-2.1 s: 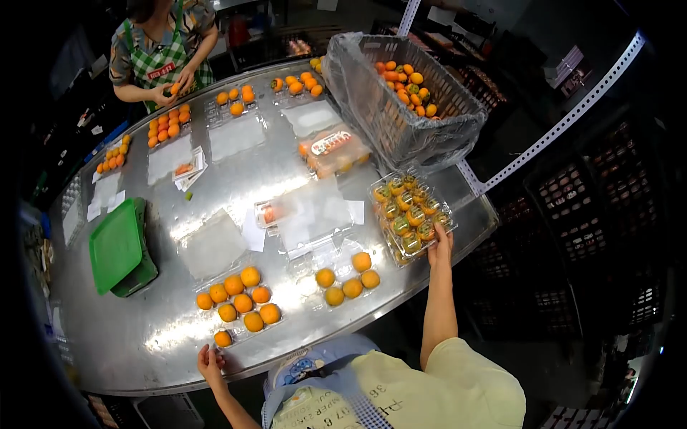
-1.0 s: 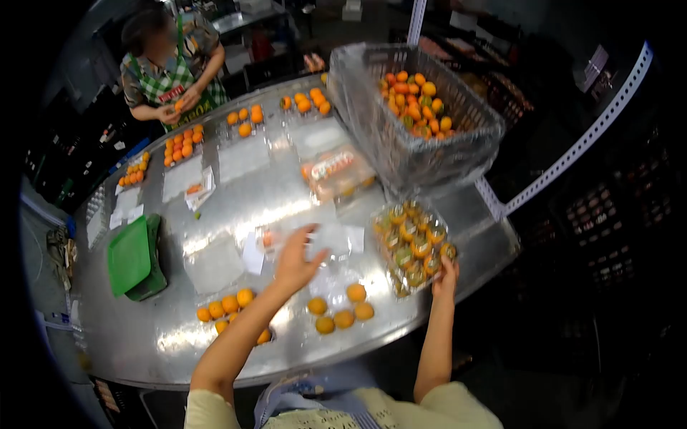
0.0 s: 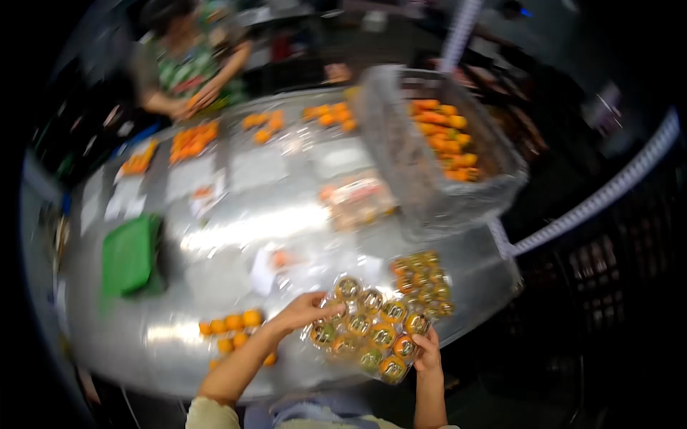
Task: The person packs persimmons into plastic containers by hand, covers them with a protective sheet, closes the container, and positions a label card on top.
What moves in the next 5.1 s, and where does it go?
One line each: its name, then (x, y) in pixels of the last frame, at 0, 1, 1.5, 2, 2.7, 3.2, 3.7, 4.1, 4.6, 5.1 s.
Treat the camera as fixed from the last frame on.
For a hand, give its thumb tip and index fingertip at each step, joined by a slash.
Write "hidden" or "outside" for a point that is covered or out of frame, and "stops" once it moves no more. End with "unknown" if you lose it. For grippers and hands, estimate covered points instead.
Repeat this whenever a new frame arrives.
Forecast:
clear plastic clamshell of persimmons: (368, 328) (148, 343) (161, 351) (160, 350) (162, 353) (155, 354) stops
deep orange persimmon: hidden (153, 340) (164, 351) (165, 351) (156, 330) (148, 334) (143, 334) (134, 344) (167, 364) (192, 368)
yellow-orange persimmon: hidden (136, 344) (149, 350) (149, 351) (166, 377) (159, 376) stops
large orange persimmon: hidden (149, 340) (161, 350) (162, 350) (161, 346) (153, 347) stops
small orange persimmon: hidden (146, 328) (157, 334) (156, 334) (150, 341) stops
left hand: (345, 310)/(338, 298) (133, 354)/(126, 347) (140, 368)/(136, 357) (122, 344)/(122, 337) (112, 361)/(118, 359) (117, 359)/(108, 355) (123, 349)/(116, 342) (135, 353)/(125, 336) (167, 373)/(156, 358) (191, 381)/(182, 363)
right hand: (414, 336)/(415, 316) (164, 348)/(153, 346) (176, 359)/(161, 349) (189, 361)/(192, 354) (165, 330)/(168, 322) (152, 334)/(143, 326) (145, 338)/(137, 325) (132, 348)/(136, 336) (164, 374)/(165, 355) (191, 378)/(188, 358)

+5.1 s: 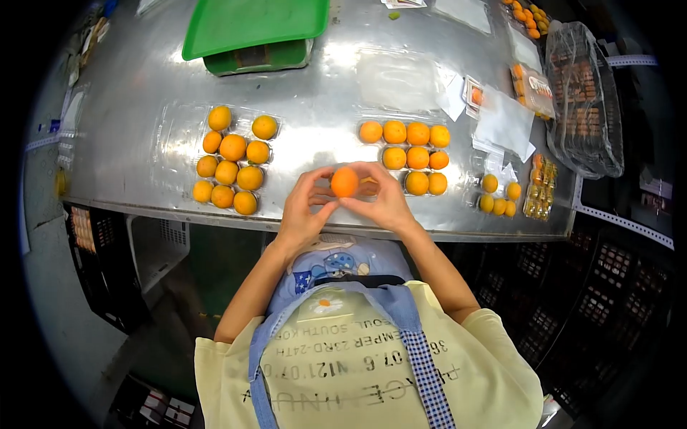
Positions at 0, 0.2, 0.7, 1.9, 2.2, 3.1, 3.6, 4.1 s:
deep orange persimmon: (345, 182) (361, 168) (255, 121) stops
yellow-orange persimmon: (222, 196) (222, 196) (222, 196) (222, 196) (220, 198) (222, 190) (218, 202) (240, 224)
left hand: (336, 203)/(331, 173) (325, 201)/(318, 177) (242, 208)/(241, 198) (198, 208)/(194, 200) (195, 210)/(191, 203) (207, 209)/(191, 184) (182, 198)/(206, 181) (215, 207)/(230, 201)
right hand: (346, 199)/(350, 166) (360, 185)/(364, 154) (248, 135)/(248, 109) (224, 198)/(212, 182) (221, 199)/(211, 190) (212, 198)/(215, 182) (235, 186)/(235, 175) (234, 237)/(216, 203)

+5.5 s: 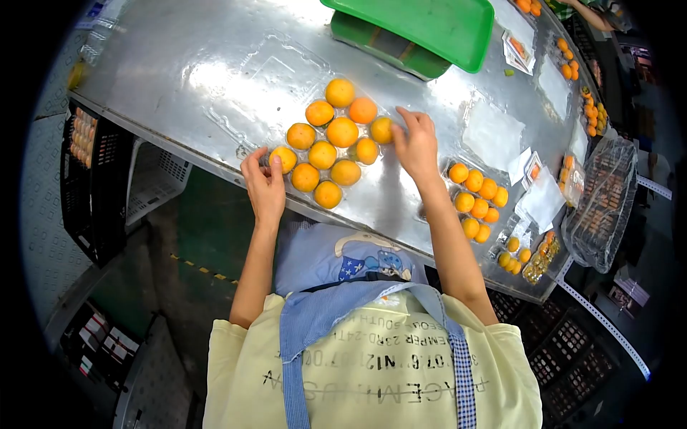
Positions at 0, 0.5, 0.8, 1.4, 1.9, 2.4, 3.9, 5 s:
deep orange persimmon: (363, 110) (363, 110) (363, 110) (363, 110) (363, 110) (363, 110) (454, 194) (453, 194)
large orange persimmon: (341, 132) (354, 131) (410, 161) (435, 218) (470, 211) hidden hidden hidden
left hand: (275, 158)/(266, 150) (264, 171)/(257, 159) (269, 169)/(263, 155) (435, 233)/(437, 197) (437, 247)/(451, 196) (396, 207)/(399, 182) (356, 186)/(359, 172) (300, 158)/(300, 146)
right hand: (390, 129)/(394, 113) (347, 141)/(350, 120) (404, 181)/(409, 145) (437, 237)/(452, 208) (487, 214)/(474, 195) (608, 219)/(607, 208) (457, 202)/(473, 191) (454, 198)/(471, 192)

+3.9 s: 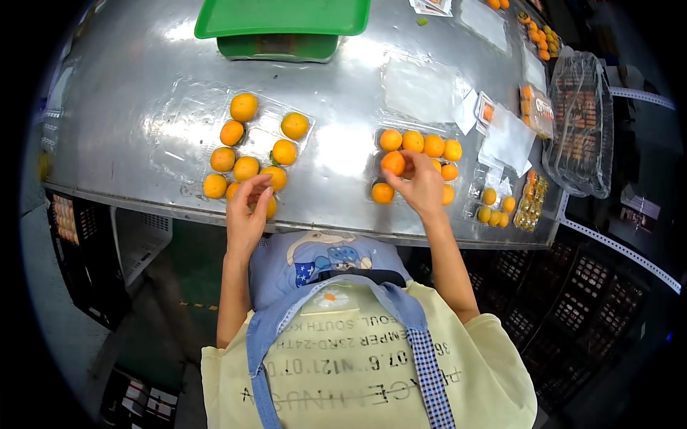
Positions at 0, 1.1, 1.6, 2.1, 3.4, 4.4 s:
small orange persimmon: (232, 133) (232, 133) (233, 132) (230, 138) (387, 193) (402, 188)
left hand: (268, 191)/(268, 176) (214, 182)/(212, 171) (238, 142)/(225, 123) (233, 145)/(220, 123) (358, 221)/(361, 181) (387, 111)/(382, 110)
right hand: (390, 171)/(405, 154) (380, 168)/(396, 156) (350, 177)/(350, 173) (344, 179)/(343, 175) (379, 211)/(395, 181) (451, 199)/(448, 193)

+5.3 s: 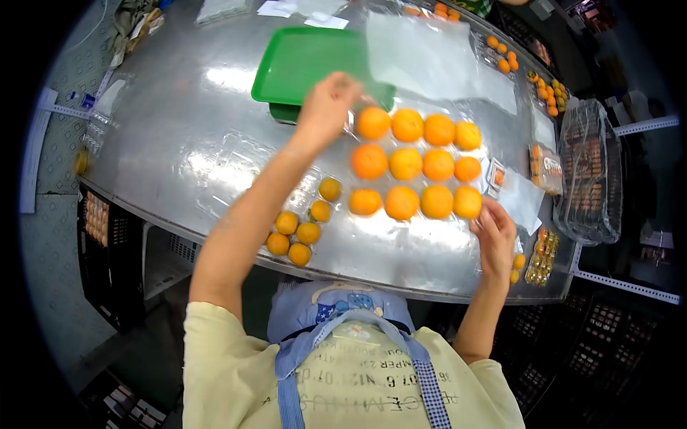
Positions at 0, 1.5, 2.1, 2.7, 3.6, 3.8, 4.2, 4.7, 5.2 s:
clear persimmon clamshell with white sheet: (416, 145) (331, 65) stops
deep orange persimmon: (369, 161) hidden hidden (285, 68) stops
small orange persimmon: (401, 203) hidden (307, 87) stops
large yellow persimmon: (283, 166) (283, 166) (283, 166) (259, 160) (256, 163) (264, 169) (288, 154) (306, 164) (344, 179)
left hand: (359, 87)/(358, 87) (191, 196)/(182, 188) (184, 208)/(179, 197) (258, 168)/(247, 150) (237, 145)/(250, 142) (250, 146)/(263, 148) (290, 158)/(283, 124) (307, 166)/(307, 135) (279, 93)/(279, 83)
right hand: (484, 210)/(481, 199) (344, 236)/(345, 227) (311, 229)/(315, 214) (306, 193)/(306, 187) (327, 195)/(323, 189) (334, 177)/(331, 171) (290, 160)/(288, 125) (305, 174)/(303, 139) (341, 191)/(347, 162)

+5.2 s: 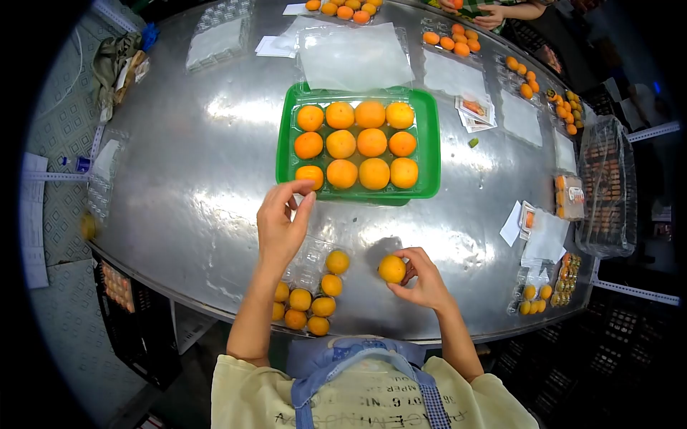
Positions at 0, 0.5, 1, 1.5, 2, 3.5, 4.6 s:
small orange persimmon: (341, 174) (341, 174) (346, 173) (306, 173) (268, 245) (411, 296) (298, 287)
large yellow persimmon: (392, 268) (383, 267) (379, 237) (361, 180) (331, 178) stops
left hand: (316, 198)/(313, 184) (353, 185)/(336, 165) (350, 184)/(334, 171) (296, 178)/(297, 169) (253, 248)/(266, 248) (303, 337)/(314, 332) (262, 318)/(260, 310)
right hand: (393, 285)/(396, 256) (384, 283)/(387, 252) (382, 256)/(387, 219) (364, 203)/(376, 165) (345, 195)/(338, 163) (401, 307)/(414, 288) (328, 306)/(326, 293)

